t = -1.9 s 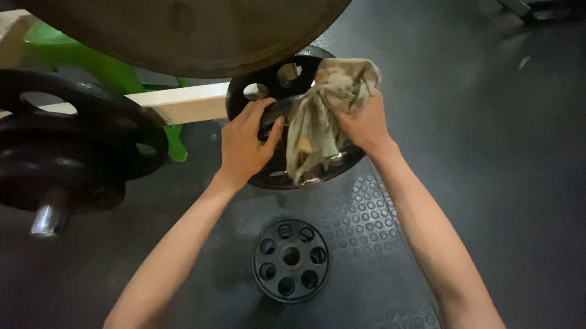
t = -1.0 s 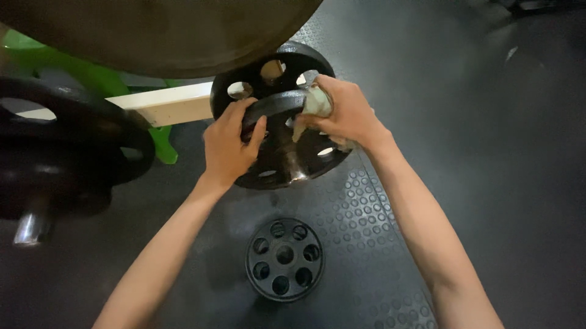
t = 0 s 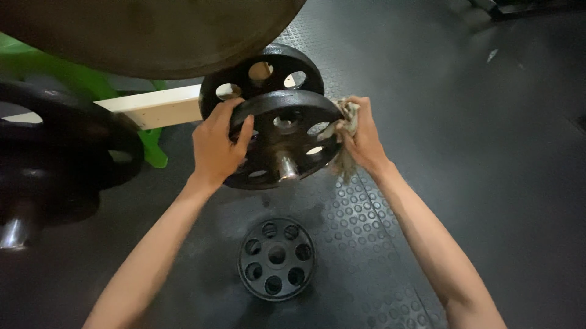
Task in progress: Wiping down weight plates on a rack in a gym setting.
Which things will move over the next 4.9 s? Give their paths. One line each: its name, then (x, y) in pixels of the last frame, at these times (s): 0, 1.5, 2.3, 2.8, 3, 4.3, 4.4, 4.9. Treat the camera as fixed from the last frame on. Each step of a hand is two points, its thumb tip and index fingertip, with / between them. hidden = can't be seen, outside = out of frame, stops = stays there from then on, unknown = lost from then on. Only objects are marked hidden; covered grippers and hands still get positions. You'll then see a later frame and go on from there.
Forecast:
pale green stained rag: (343, 133) (284, 142) (255, 156) (291, 156) (308, 142) (279, 138) (277, 142) (282, 153)
left hand: (251, 117)/(243, 102) (246, 116)/(239, 101) (236, 121)/(240, 102) (227, 114)/(236, 101) (230, 115)/(237, 101) (231, 118)/(238, 104) (230, 117)/(237, 104) (239, 118)/(239, 105)
right hand: (338, 126)/(345, 103) (282, 136)/(282, 130) (268, 171)/(250, 153) (306, 160)/(294, 138) (317, 141)/(309, 119) (281, 138)/(279, 120) (284, 139)/(283, 127) (282, 151)/(277, 125)

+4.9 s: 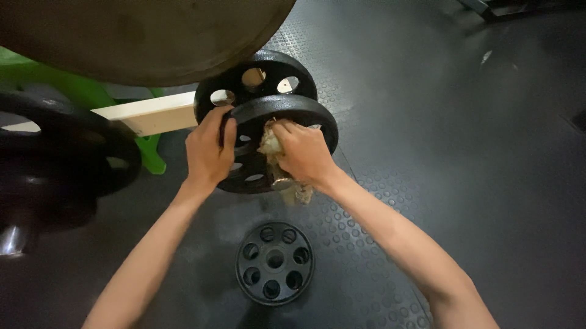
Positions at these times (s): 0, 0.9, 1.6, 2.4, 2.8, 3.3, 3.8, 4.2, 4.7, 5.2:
pale green stained rag: (277, 154) (287, 115) (299, 125) (354, 120) (352, 181) (321, 191) (336, 187) (369, 173) (330, 180) (283, 141)
left hand: (233, 120)/(232, 108) (234, 120)/(232, 109) (234, 121)/(231, 110) (239, 129)/(215, 98) (333, 225)/(327, 153) (318, 188)/(327, 177) (325, 177)/(334, 155) (353, 208)/(358, 188) (326, 190)/(342, 158) (254, 131)/(254, 106)
right hand: (277, 152)/(271, 127) (289, 139)/(288, 86) (305, 130)/(290, 92) (354, 94)/(366, 73) (350, 162)/(356, 147) (364, 190)/(348, 139) (351, 160)/(343, 137) (394, 120)/(398, 121) (325, 197)/(320, 157) (292, 167)/(294, 99)

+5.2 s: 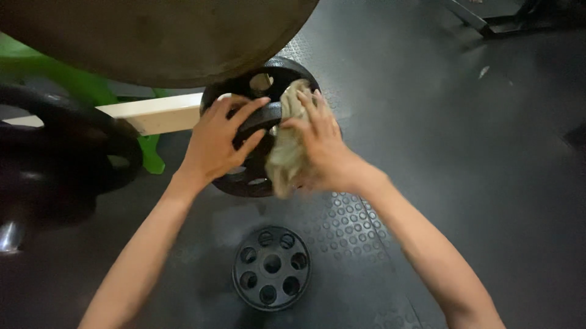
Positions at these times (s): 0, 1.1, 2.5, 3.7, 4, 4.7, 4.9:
pale green stained rag: (289, 142) (308, 138) (315, 142) (315, 139) (320, 138) stops
left hand: (261, 131)/(263, 106) (246, 120)/(250, 98) (234, 120)/(252, 103) (226, 117)/(248, 104) (229, 116)/(249, 101) (235, 118)/(247, 103) (234, 117)/(245, 101)
right hand: (296, 168)/(302, 101) (313, 120)/(311, 96) (300, 145)/(330, 92) (299, 125)/(312, 92) (309, 130)/(312, 104) (300, 124)/(288, 97) (290, 128)/(289, 106)

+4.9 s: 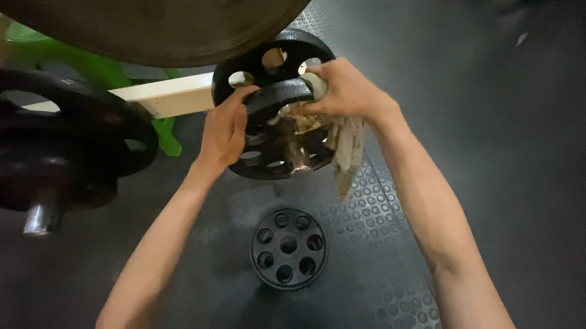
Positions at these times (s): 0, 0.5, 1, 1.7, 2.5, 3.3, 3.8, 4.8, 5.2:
pale green stained rag: (334, 126) (322, 123) (323, 123) (332, 132) (337, 135) (337, 152) (363, 106) (319, 126) (329, 130)
black weight plate with holes: (287, 129) (287, 130) (287, 127) (290, 129) (289, 129) (289, 132) (272, 133) (245, 130) (268, 124)
left hand: (244, 103)/(255, 86) (243, 106)/(255, 89) (259, 111)/(255, 89) (259, 112)/(255, 90) (261, 110)/(255, 89) (261, 112)/(256, 91) (256, 111)/(249, 91) (251, 114)/(242, 93) (262, 115)/(256, 93)
right hand: (303, 114)/(301, 90) (302, 105)/(316, 82) (312, 104)/(317, 79) (323, 113)/(325, 95) (331, 116)/(327, 109) (351, 121)/(346, 109) (364, 104)/(378, 76) (290, 137)/(312, 111) (318, 138)/(330, 125)

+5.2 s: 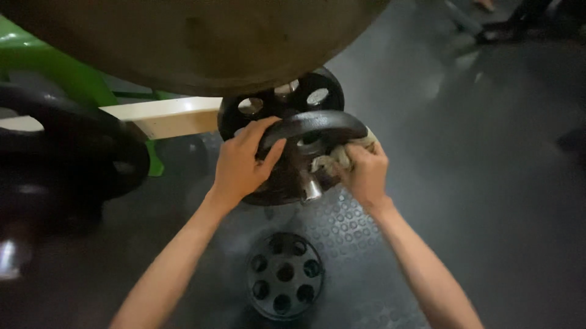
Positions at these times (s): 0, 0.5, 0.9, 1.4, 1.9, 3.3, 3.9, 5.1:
pale green stained rag: (344, 155) (332, 146) (321, 147) (362, 259) (360, 245) (289, 239) (304, 134) (311, 120)
black weight plate with holes: (304, 158) (301, 172) (295, 166) (295, 166) (295, 166) (295, 166) (285, 170) (293, 169)
left hand: (286, 144)/(278, 122) (262, 157)/(257, 137) (266, 176)/(243, 144) (355, 233)/(358, 227) (360, 217)/(369, 203) (275, 196)/(296, 213) (307, 128)/(300, 101) (286, 124)/(279, 122)
right hand: (333, 163)/(345, 151) (314, 129)/(334, 104) (320, 139)/(322, 118) (415, 319)/(389, 284) (363, 281)/(358, 227) (300, 252)/(282, 213) (321, 116)/(309, 101) (311, 115)/(321, 120)

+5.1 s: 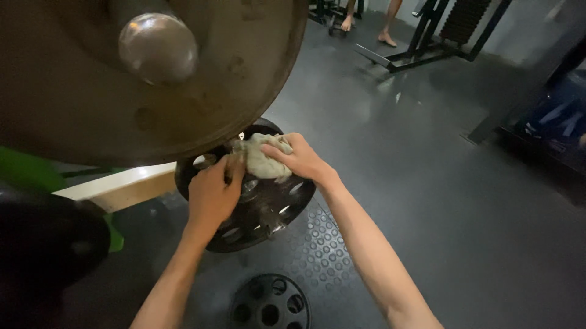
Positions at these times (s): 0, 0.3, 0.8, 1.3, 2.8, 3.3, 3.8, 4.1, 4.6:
pale green stained rag: (266, 155) (243, 161) (236, 173) (252, 168) (262, 163) (263, 178) (253, 178) (260, 173) (262, 177)
left hand: (242, 162)/(236, 162) (236, 174)/(226, 163) (216, 185)/(217, 166) (252, 210)/(242, 196) (249, 201)/(236, 167) (246, 210)/(230, 177) (241, 202)/(227, 175) (247, 209)/(242, 190) (252, 215)/(244, 209)
right hand: (265, 151)/(275, 154) (242, 158)/(238, 139) (240, 185)/(235, 155) (261, 198)/(247, 162) (259, 177)/(261, 141) (261, 223)/(252, 173) (255, 192)/(235, 155) (268, 216)/(238, 150) (277, 184)/(257, 152)

